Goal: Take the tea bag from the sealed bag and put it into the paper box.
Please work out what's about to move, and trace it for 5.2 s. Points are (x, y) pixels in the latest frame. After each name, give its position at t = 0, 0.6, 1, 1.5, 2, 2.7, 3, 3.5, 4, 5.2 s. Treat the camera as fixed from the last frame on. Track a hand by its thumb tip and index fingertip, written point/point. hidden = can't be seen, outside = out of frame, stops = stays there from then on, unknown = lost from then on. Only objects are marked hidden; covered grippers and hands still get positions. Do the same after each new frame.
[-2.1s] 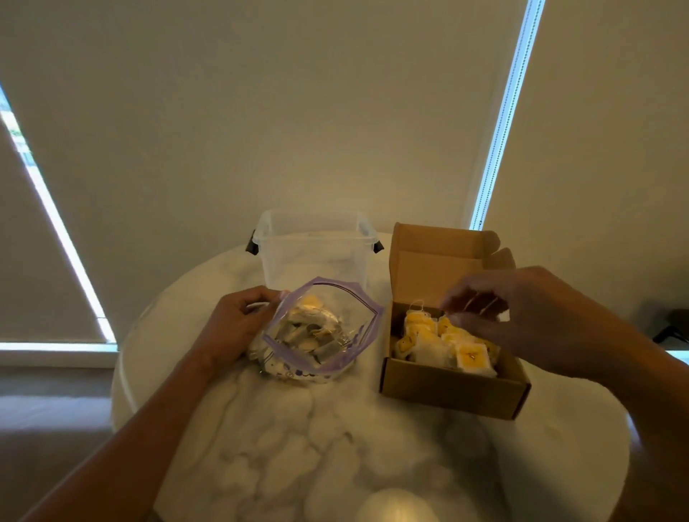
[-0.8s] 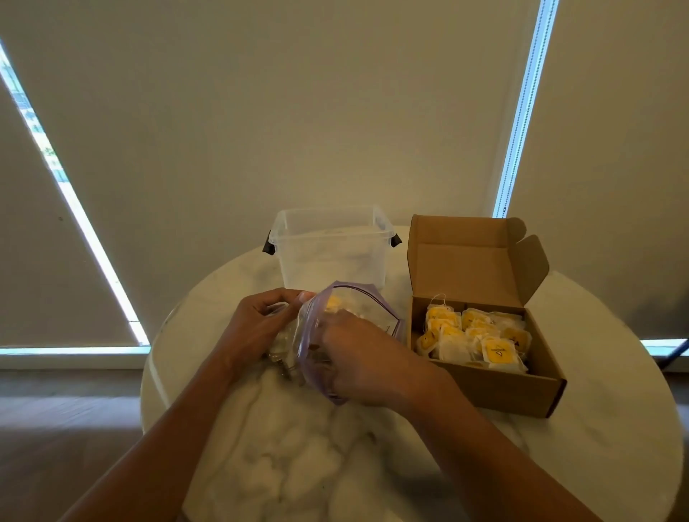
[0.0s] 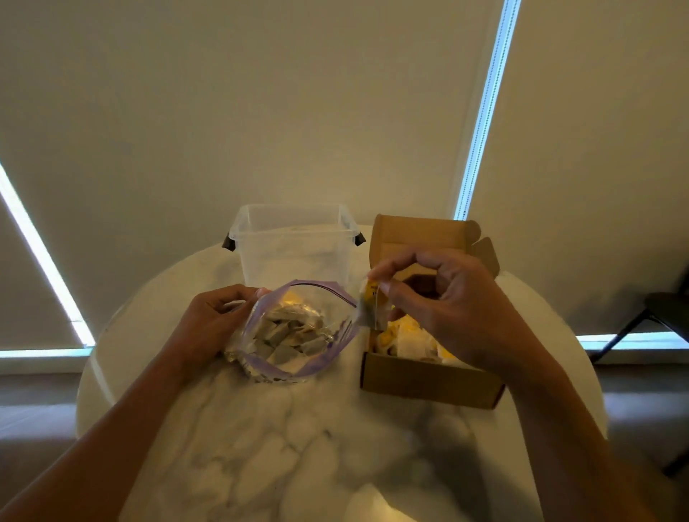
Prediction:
clear zip bag with purple seal: (293, 334) (295, 334) (295, 333) (286, 334) (278, 334) (277, 339) (291, 338) (296, 335) (297, 336) (285, 331)
tea bag with yellow tag: (371, 305) (458, 351) (454, 348) stops
tea bag with yellow tag: hidden hidden hidden hidden hidden (286, 333) (312, 323) (443, 278) (434, 339) (428, 345)
right hand: (386, 282)/(377, 277) (467, 343)/(455, 346) (473, 342)/(462, 340) (325, 337)/(310, 325) (299, 356)/(290, 359) (294, 327)/(287, 314) (326, 311)/(318, 289) (451, 277)/(463, 263) (428, 320)/(412, 308) unknown

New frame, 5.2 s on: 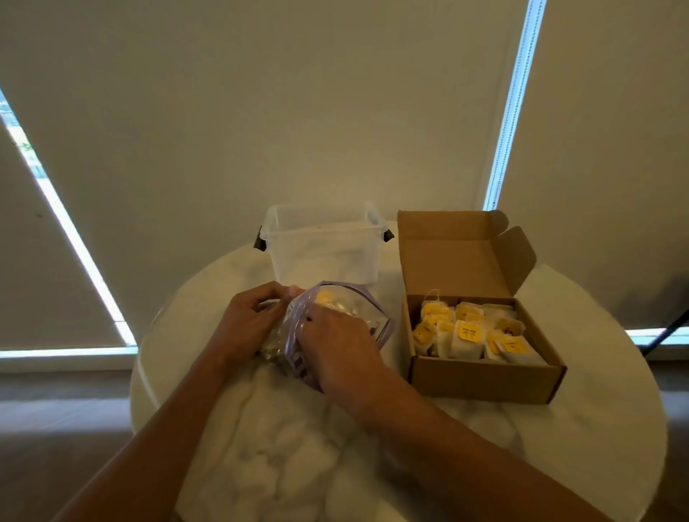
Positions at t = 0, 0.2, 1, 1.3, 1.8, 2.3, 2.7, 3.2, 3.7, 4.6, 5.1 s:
clear zip bag with purple seal: (318, 328) (316, 331) (310, 334) (315, 335) (319, 329) (325, 327) (328, 327) (326, 326) (326, 326) (298, 331) (294, 329)
brown cardboard box: (479, 337) (479, 337) (479, 337) (479, 337) (479, 337) (479, 337) (479, 337) (479, 337) (458, 333) stops
tea bag with yellow tag: hidden hidden (307, 302) (321, 299) (344, 260) (443, 247) (500, 290) (490, 317) (480, 343) (467, 346) (467, 346)
left hand: (294, 296)/(303, 303) (296, 300)/(304, 299) (293, 291)/(300, 305) (290, 289)/(297, 306) (289, 289)/(298, 306) (292, 293)/(303, 304) (292, 291)/(298, 309) (294, 292)/(302, 306) (292, 294)/(302, 304) (273, 267)/(270, 309) unknown

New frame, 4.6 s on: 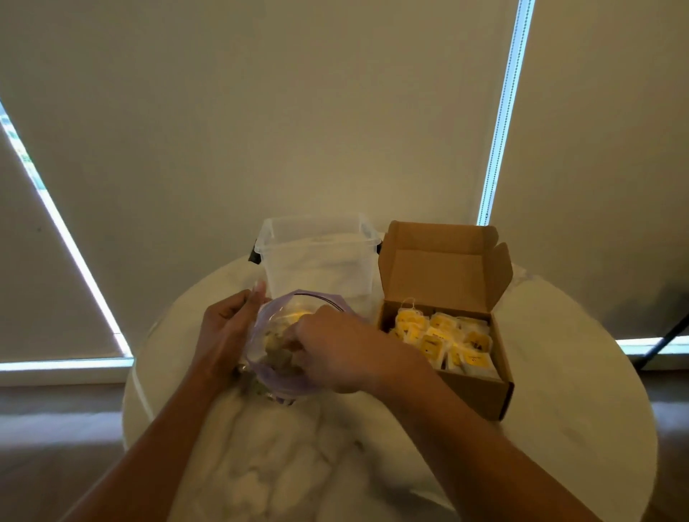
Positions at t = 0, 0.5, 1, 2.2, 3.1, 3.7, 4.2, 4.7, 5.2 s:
clear zip bag with purple seal: (289, 344) (285, 342) (281, 341) (299, 344) (305, 344) (288, 345) (282, 349) (296, 342) (299, 340)
tea bag with yellow tag: hidden hidden (285, 323) (423, 296) (401, 346) stops
tea bag with green tag: hidden hidden hidden hidden hidden hidden hidden (336, 301) (458, 289)
right hand: (294, 349)/(286, 343) (291, 339)/(291, 343) (282, 323)/(292, 301) (421, 295)/(426, 279) (392, 312)/(386, 298) (281, 355)/(276, 349) (275, 356)/(271, 342) (355, 294)/(350, 293) (477, 277)/(476, 263)

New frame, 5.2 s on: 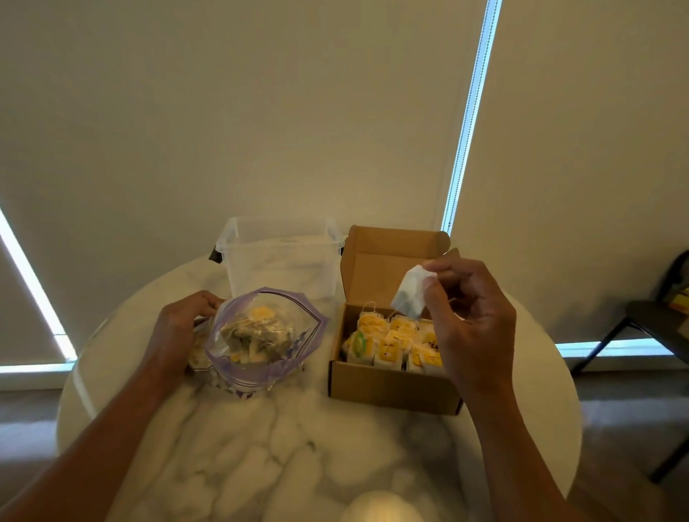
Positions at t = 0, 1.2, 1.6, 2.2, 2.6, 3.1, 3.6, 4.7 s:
tea bag with green tag: (412, 292) (365, 351) hidden hidden hidden hidden hidden hidden
right hand: (430, 281)/(430, 268) (366, 329)/(356, 309) (316, 326)/(307, 310) (241, 386)/(254, 360) (250, 341)/(244, 320) (257, 388)/(254, 379) (253, 363)/(251, 345) (415, 279)/(412, 263)

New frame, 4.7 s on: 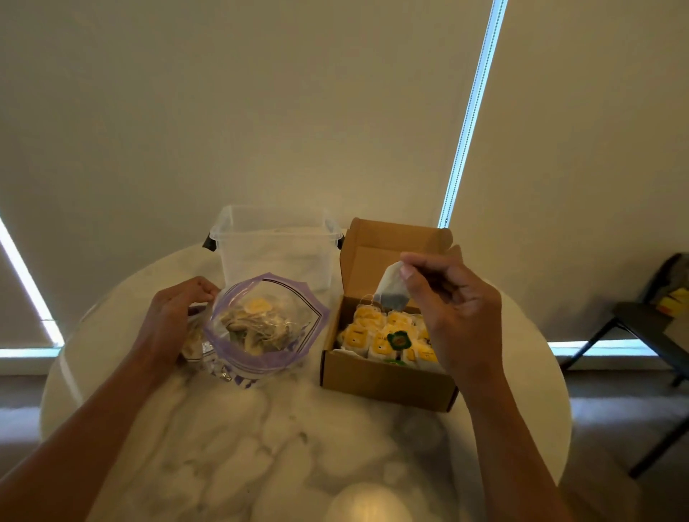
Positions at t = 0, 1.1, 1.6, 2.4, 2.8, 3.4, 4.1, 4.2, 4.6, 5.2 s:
clear zip bag with purple seal: (258, 328) (266, 329) (244, 344) (253, 338) (273, 339) (274, 340) (273, 342) (274, 343) (274, 344) (263, 343)
tea bag with green tag: (393, 287) (351, 338) stops
tea bag with yellow tag: hidden hidden hidden hidden (309, 302) (424, 309) (417, 303) (419, 305) (424, 304) (426, 305)
left hand: (206, 297)/(220, 306) (205, 294)/(224, 307) (210, 288)/(224, 296) (219, 278)/(235, 293) (235, 291)/(243, 293) (232, 288)/(242, 292) (231, 285)/(245, 292) (229, 284)/(246, 292) (231, 282)/(247, 292) (224, 273)/(247, 290)
right hand: (414, 273)/(411, 257) (371, 281)/(364, 266) (238, 336)/(240, 337) (295, 325)/(345, 333) (325, 301)/(321, 288) (431, 304)/(435, 298) (437, 293)/(429, 288) (438, 286)/(432, 289) (430, 304)/(431, 285) (283, 338)/(273, 329)

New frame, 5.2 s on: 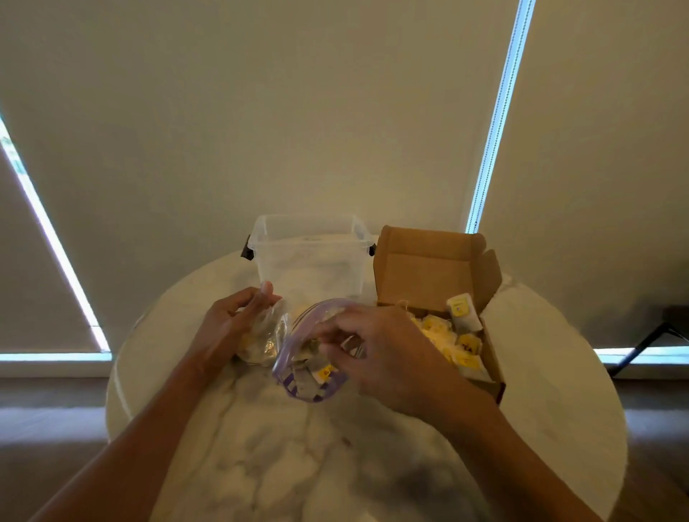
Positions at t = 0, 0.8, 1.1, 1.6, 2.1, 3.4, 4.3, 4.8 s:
clear zip bag with purple seal: (301, 349) (298, 328) (305, 325) (308, 325) (311, 327) (297, 337) (310, 329) (313, 329)
tea bag with yellow tag: hidden (323, 293) (343, 281) (400, 262) (441, 310) (450, 340) stops
tea bag with yellow tag: hidden hidden hidden hidden hidden hidden (405, 266) (441, 282)
left hand: (264, 282)/(284, 298) (273, 293)/(277, 303) (268, 286)/(276, 302) (268, 285)/(275, 300) (272, 288)/(278, 307) (274, 289)/(277, 304) (271, 287)/(273, 306) (268, 288)/(275, 303)
right hand: (323, 344)/(313, 335) (318, 297)/(311, 289) (349, 280)/(348, 265) (415, 263)/(416, 248) (449, 294)/(444, 283) (304, 331)/(304, 335) (419, 264)/(413, 249) (443, 274)/(446, 268)

